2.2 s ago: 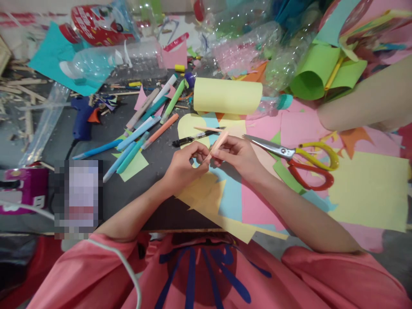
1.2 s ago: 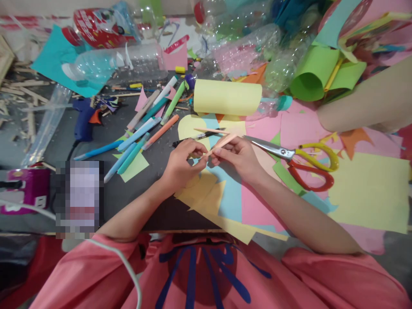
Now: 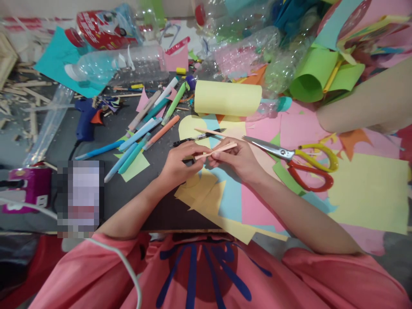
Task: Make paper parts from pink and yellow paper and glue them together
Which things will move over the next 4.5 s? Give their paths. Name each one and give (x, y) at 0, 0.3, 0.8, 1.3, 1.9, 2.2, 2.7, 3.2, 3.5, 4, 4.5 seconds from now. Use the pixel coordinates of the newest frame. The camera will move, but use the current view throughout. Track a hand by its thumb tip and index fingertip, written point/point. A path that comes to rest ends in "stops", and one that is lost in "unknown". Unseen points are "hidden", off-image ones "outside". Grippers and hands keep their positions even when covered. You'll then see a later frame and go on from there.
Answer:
rolled pink paper strip: (216, 151) (215, 151) (214, 151) (211, 157) (211, 150) (211, 144) (209, 149) (204, 155) (204, 153) (206, 146) (199, 162)
thin pink paper stick: (210, 132) (210, 132) (210, 132) (210, 132) (217, 122) stops
left hand: (205, 157)/(212, 157) (204, 158)/(211, 156) (205, 159)/(207, 154) (205, 167)/(216, 160) (203, 155)/(194, 153) (179, 128)/(172, 136) (172, 126)/(169, 150) (209, 158)/(208, 155) (208, 156)/(202, 154) (200, 147)/(191, 146) (183, 135)/(179, 147)
right hand: (210, 155)/(215, 155) (209, 154)/(213, 153) (217, 153)/(219, 149) (214, 156)/(215, 151) (217, 150)/(227, 145) (219, 148)/(231, 143) (216, 152)/(227, 149) (212, 157)/(215, 155) (212, 154)/(216, 155) (219, 146)/(221, 146) (209, 162)/(212, 163)

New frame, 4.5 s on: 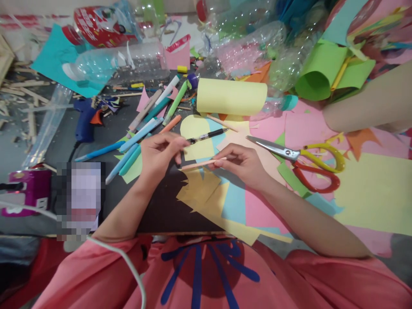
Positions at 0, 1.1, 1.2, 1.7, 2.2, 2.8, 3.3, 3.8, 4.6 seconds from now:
rolled pink paper strip: (202, 164) (199, 144) (200, 146) (210, 156) (217, 147) (205, 165) (206, 163) (222, 157) (217, 166)
arch-shaped yellow paper: (197, 136) (197, 136) (197, 136) (197, 136) (197, 136) (197, 136) (197, 136) (197, 136) (196, 128)
left hand: (185, 136)/(181, 148) (200, 147)/(193, 145) (201, 148)/(194, 147) (207, 158)/(200, 158) (187, 138)/(184, 151) (180, 129)/(179, 130) (175, 126)/(173, 117) (170, 125)/(168, 109) (199, 152)/(202, 148)
right hand: (213, 163)/(216, 164) (232, 138)/(232, 150) (237, 137)/(235, 160) (213, 156)/(216, 166) (220, 150)/(220, 156) (209, 165)/(205, 166) (213, 161)/(205, 165) (221, 150)/(225, 158) (221, 147)/(214, 146)

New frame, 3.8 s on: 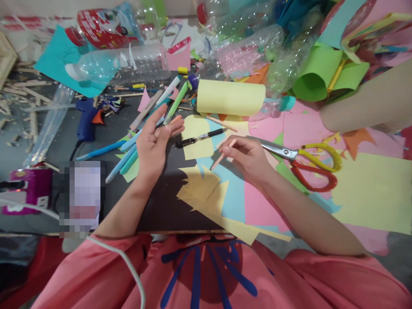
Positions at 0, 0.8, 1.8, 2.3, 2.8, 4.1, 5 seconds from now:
rolled pink paper strip: (222, 155) (217, 165) stops
arch-shaped yellow paper: (198, 136) (196, 128) (219, 151) (250, 123) (256, 120) (253, 117) (246, 125)
blue hot glue gun: (88, 115) (88, 115) (88, 115) (88, 115) (88, 115) (140, 105) (165, 128)
left hand: (171, 124)/(169, 108) (199, 151)/(202, 147) (213, 161)/(202, 140) (166, 126)/(153, 116) (82, 115)/(52, 94) (155, 133)/(138, 122) (171, 145)/(158, 131)
right hand: (221, 148)/(225, 157) (221, 146)/(214, 145) (207, 171)/(206, 148) (242, 130)/(242, 123) (243, 128)/(246, 130) (237, 126)/(233, 154) (230, 135)/(223, 155)

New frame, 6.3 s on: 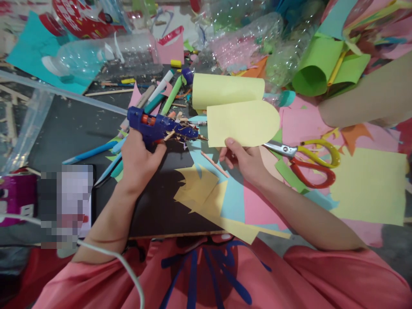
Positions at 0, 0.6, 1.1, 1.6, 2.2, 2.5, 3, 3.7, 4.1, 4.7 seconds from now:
rolled pink paper strip: (214, 165) (214, 165) (214, 165) (214, 165) (214, 165) (214, 165) (214, 165) (197, 129) (197, 136) (197, 140)
arch-shaped yellow paper: (242, 124) (239, 128) (237, 130) (234, 132) (233, 132) (237, 127) (244, 122) (251, 115) (244, 124) (235, 133)
blue hot glue gun: (158, 128) (153, 126) (146, 121) (138, 118) (121, 113) (66, 99) (73, 117) stops
left hand: (159, 142)/(150, 129) (156, 141)/(145, 132) (153, 138)/(142, 124) (147, 134)/(130, 115) (140, 130)/(113, 109) (103, 129)/(66, 111) (165, 136)/(167, 134) (203, 141)/(197, 145) (208, 149)/(198, 146) (210, 153)/(197, 147)
right hand: (225, 136)/(221, 159) (222, 142)/(220, 164) (221, 145)/(220, 166) (220, 147)/(221, 167) (219, 147)/(220, 167) (220, 142)/(220, 163) (225, 135)/(225, 151) (230, 132)/(239, 145) (221, 142)/(224, 153) (212, 150)/(212, 159)

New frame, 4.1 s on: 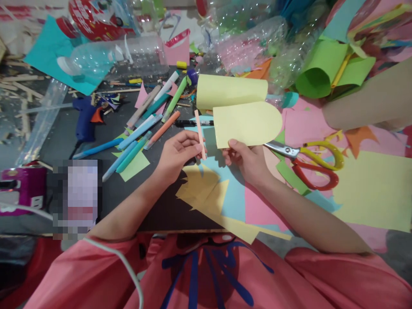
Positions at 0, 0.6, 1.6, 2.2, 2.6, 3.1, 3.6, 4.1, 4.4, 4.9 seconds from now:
rolled pink paper strip: (200, 134) (200, 138) (202, 141) (202, 142) (201, 144) (201, 147) (209, 156) (211, 152) stops
arch-shaped yellow paper: (247, 124) (238, 132) (236, 133) (235, 133) (232, 135) (231, 137) (222, 125) (217, 119) (217, 122) (217, 123)
left hand: (210, 147)/(201, 144) (212, 151)/(200, 145) (213, 155)/(200, 146) (213, 155)/(201, 147) (207, 146)/(199, 143) (206, 146)/(197, 145) (212, 158)/(207, 149) (214, 155)/(209, 146) (217, 158)/(209, 147) (217, 159)/(209, 149)
right hand: (224, 140)/(226, 152) (215, 148)/(214, 157) (214, 149)/(214, 160) (214, 150)/(215, 161) (213, 152)/(215, 161) (212, 154)/(215, 164) (224, 143)/(229, 157) (211, 155)/(209, 149) (212, 156)/(208, 147) (211, 155)/(211, 154)

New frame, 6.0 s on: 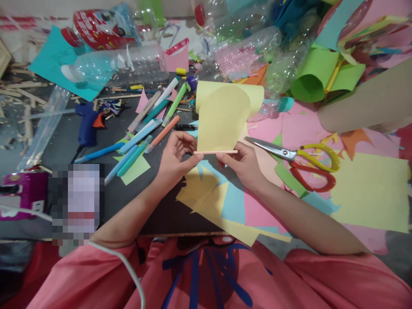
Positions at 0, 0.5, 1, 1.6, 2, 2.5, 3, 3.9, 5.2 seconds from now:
rolled pink paper strip: (216, 152) (211, 155) (208, 152) (203, 150) (206, 155) (210, 157) (208, 153) (212, 149) (210, 156)
arch-shaped yellow paper: (221, 120) (213, 125) (208, 122) (202, 123) (205, 128) (210, 162) (207, 161) (213, 174) (210, 180)
left hand: (211, 160)/(189, 143) (212, 158)/(194, 133) (208, 154)/(189, 130) (201, 149)/(188, 129) (206, 155)/(192, 126) (206, 157)/(203, 157) (203, 154)/(201, 158) (212, 162)/(205, 151) (207, 158)/(204, 162)
right hand: (215, 152)/(218, 154) (213, 158)/(211, 154) (214, 154)/(222, 153) (243, 137)/(237, 155) (217, 157)/(213, 157) (220, 157)/(217, 161) (219, 152)/(216, 156) (217, 150)/(218, 150) (209, 157)/(212, 159)

